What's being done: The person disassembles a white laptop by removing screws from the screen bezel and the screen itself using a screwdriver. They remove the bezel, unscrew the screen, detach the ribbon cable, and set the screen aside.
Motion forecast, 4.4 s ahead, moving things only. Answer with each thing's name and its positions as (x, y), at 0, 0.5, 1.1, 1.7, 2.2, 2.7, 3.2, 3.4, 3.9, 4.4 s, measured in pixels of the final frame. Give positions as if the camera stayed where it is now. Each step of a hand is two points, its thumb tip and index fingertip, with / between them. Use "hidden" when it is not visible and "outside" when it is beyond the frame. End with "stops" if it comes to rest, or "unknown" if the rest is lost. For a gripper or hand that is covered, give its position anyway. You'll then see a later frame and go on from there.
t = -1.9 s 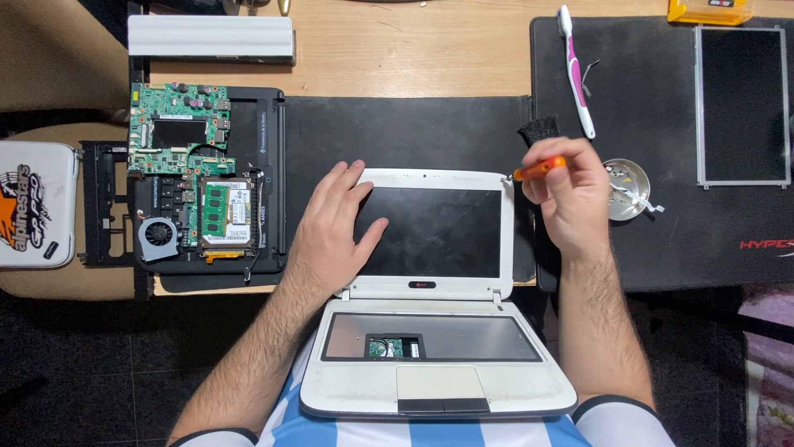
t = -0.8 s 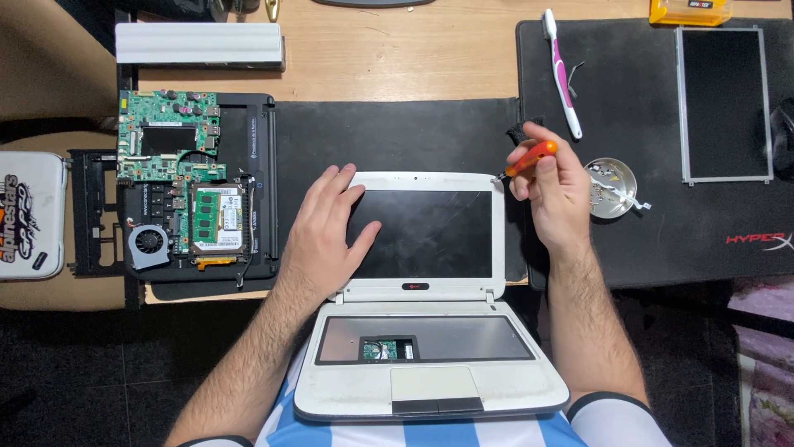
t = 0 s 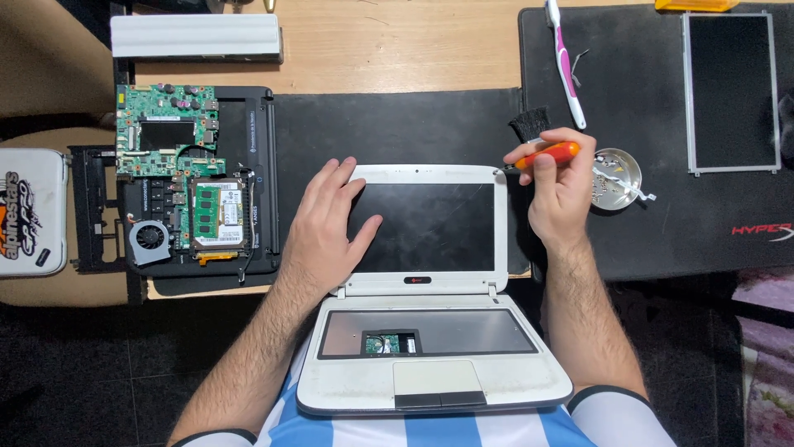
orange-handled screwdriver: (543, 156) (672, 170) (623, 172) (351, 127) (342, 139) (330, 152) (341, 148) stops
white screen bezel: (422, 227) (420, 227) (416, 226) (408, 225) stops
white laptop: (427, 297) (425, 296) (417, 295) (409, 299) stops
left hand: (378, 216)/(364, 182) (367, 210)/(357, 183) (329, 222)/(334, 204) (352, 219)/(336, 197) stops
right hand: (543, 149)/(544, 134) (626, 158)/(668, 163) (586, 163)/(581, 165) (337, 142)/(342, 110) (329, 152)/(334, 123) (336, 143)/(311, 126) (353, 131)/(333, 116) (350, 132)/(339, 136) (357, 128)/(332, 129) (347, 141)/(337, 133)

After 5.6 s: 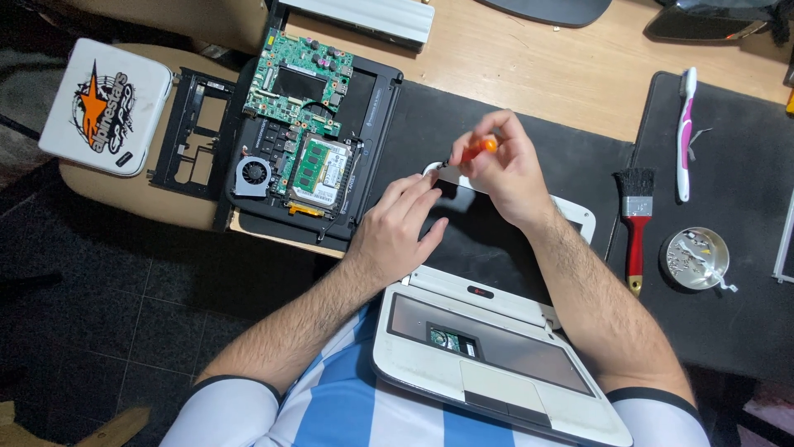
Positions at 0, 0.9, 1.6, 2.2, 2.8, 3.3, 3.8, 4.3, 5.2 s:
orange-handled screwdriver: (473, 149) (500, 139) (760, 283) (657, 303) (595, 318) (548, 274) (451, 251) (440, 272) (433, 259)
left hand: (447, 218)/(440, 192) (447, 219)/(441, 190) (446, 214)/(446, 187) (447, 218)/(444, 190) (445, 220)/(444, 193) (410, 224)/(436, 195) (410, 257)/(428, 211) (405, 266)/(426, 214) (405, 266)/(427, 211)
right hand: (474, 152)/(471, 132) (529, 124)/(498, 120) (735, 261)/(753, 271) (614, 298)/(671, 285) (560, 314)/(595, 307) (525, 287)/(551, 261) (438, 268)/(445, 243) (431, 279)/(432, 264) (439, 259)/(411, 256)

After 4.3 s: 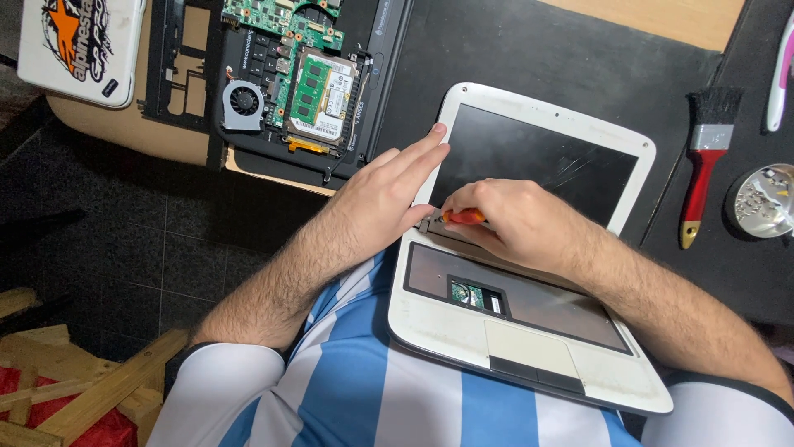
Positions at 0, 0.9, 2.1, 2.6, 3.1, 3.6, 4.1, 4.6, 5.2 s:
orange-handled screwdriver: (463, 217) (456, 204) (459, 212) (459, 215) (455, 206) (467, 196) (703, 218) outside (723, 197)
left hand: (423, 209)/(448, 148) (423, 209)/(450, 145) (424, 205)/(446, 143) (424, 206)/(447, 143) (420, 205)/(445, 143) (425, 206)/(445, 144) (448, 163)/(452, 138) (462, 147)/(461, 127) (471, 151)/(470, 125)
right hand: (453, 224)/(454, 208) (463, 204)/(430, 201) (462, 212)/(439, 220) (466, 214)/(434, 203) (453, 213)/(428, 209) (481, 188)/(451, 196) (649, 221)/(685, 203) outside (683, 207)/(717, 208)

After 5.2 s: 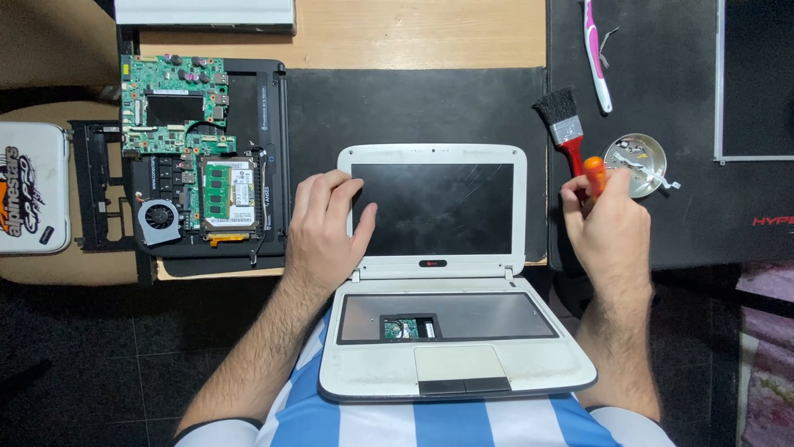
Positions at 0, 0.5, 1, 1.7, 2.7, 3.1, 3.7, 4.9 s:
orange-handled screwdriver: (594, 176) (587, 135) (575, 141) (558, 134) (567, 115) (566, 111) (527, 95) (347, 103)
left hand: (370, 202)/(359, 183) (384, 205)/(367, 170) (391, 206)/(367, 169) (390, 206)/(368, 171) (384, 203)/(367, 171) (383, 204)/(366, 171) (372, 201)/(353, 180) (368, 200)/(354, 181)
right hand: (569, 194)/(595, 187) (552, 134)/(569, 118) (547, 137)/(561, 126) (540, 140)/(568, 114) (543, 128)/(581, 76) (542, 127)/(575, 72) (496, 115)/(544, 45) (336, 134)/(341, 96)

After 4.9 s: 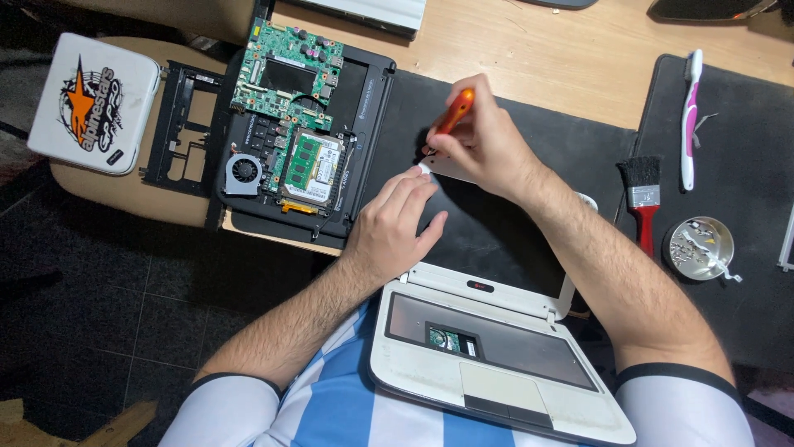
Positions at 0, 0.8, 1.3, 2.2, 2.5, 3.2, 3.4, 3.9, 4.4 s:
orange-handled screwdriver: (453, 115) (434, 101) (513, 98) (521, 135) (541, 119) (598, 149) (600, 149) (577, 169) (600, 154)
left hand: (441, 210)/(435, 189) (440, 212)/(436, 191) (448, 212)/(441, 178) (457, 179)/(454, 161) stops
right hand: (432, 141)/(450, 108) (417, 131)/(430, 97) (486, 117)/(512, 89) (494, 154)/(520, 125) (514, 133)/(538, 111) (561, 163)/(593, 134) (564, 163)/(594, 135) (549, 184)/(573, 161) (559, 171)/(590, 143)

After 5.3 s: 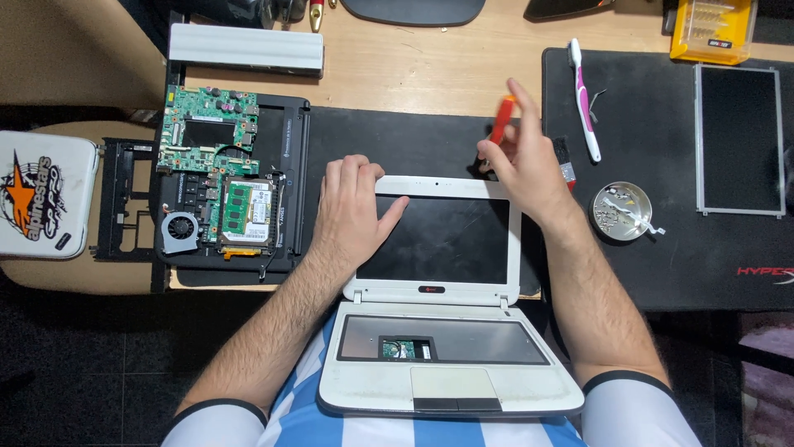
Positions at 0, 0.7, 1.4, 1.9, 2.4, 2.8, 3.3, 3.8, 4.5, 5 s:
orange-handled screwdriver: (500, 124) (475, 145) (475, 145) (475, 145) (475, 145) (475, 145) (475, 145) (475, 145) (475, 145) (482, 147)
white screen bezel: (434, 240) (432, 236) (434, 238) (437, 239) (438, 238) (444, 244) (445, 254) (443, 244) (424, 186) (379, 144)
left hand: (403, 198)/(379, 175) (409, 196)/(380, 175) (411, 196)/(381, 178) (391, 199)/(368, 178) (371, 211)/(352, 185) (357, 240)/(347, 228) (359, 296)/(344, 279) (352, 286)/(352, 267) (350, 241)/(363, 233) (332, 226)/(343, 224)
right hand: (483, 144)/(511, 81) (479, 197)/(493, 180) (473, 196)/(506, 180) (499, 206)/(527, 192) (502, 215)/(534, 196) (503, 273)/(520, 266) (512, 313)/(522, 293) (516, 306)/(520, 275) (535, 192)/(526, 163) (486, 154)/(487, 116)

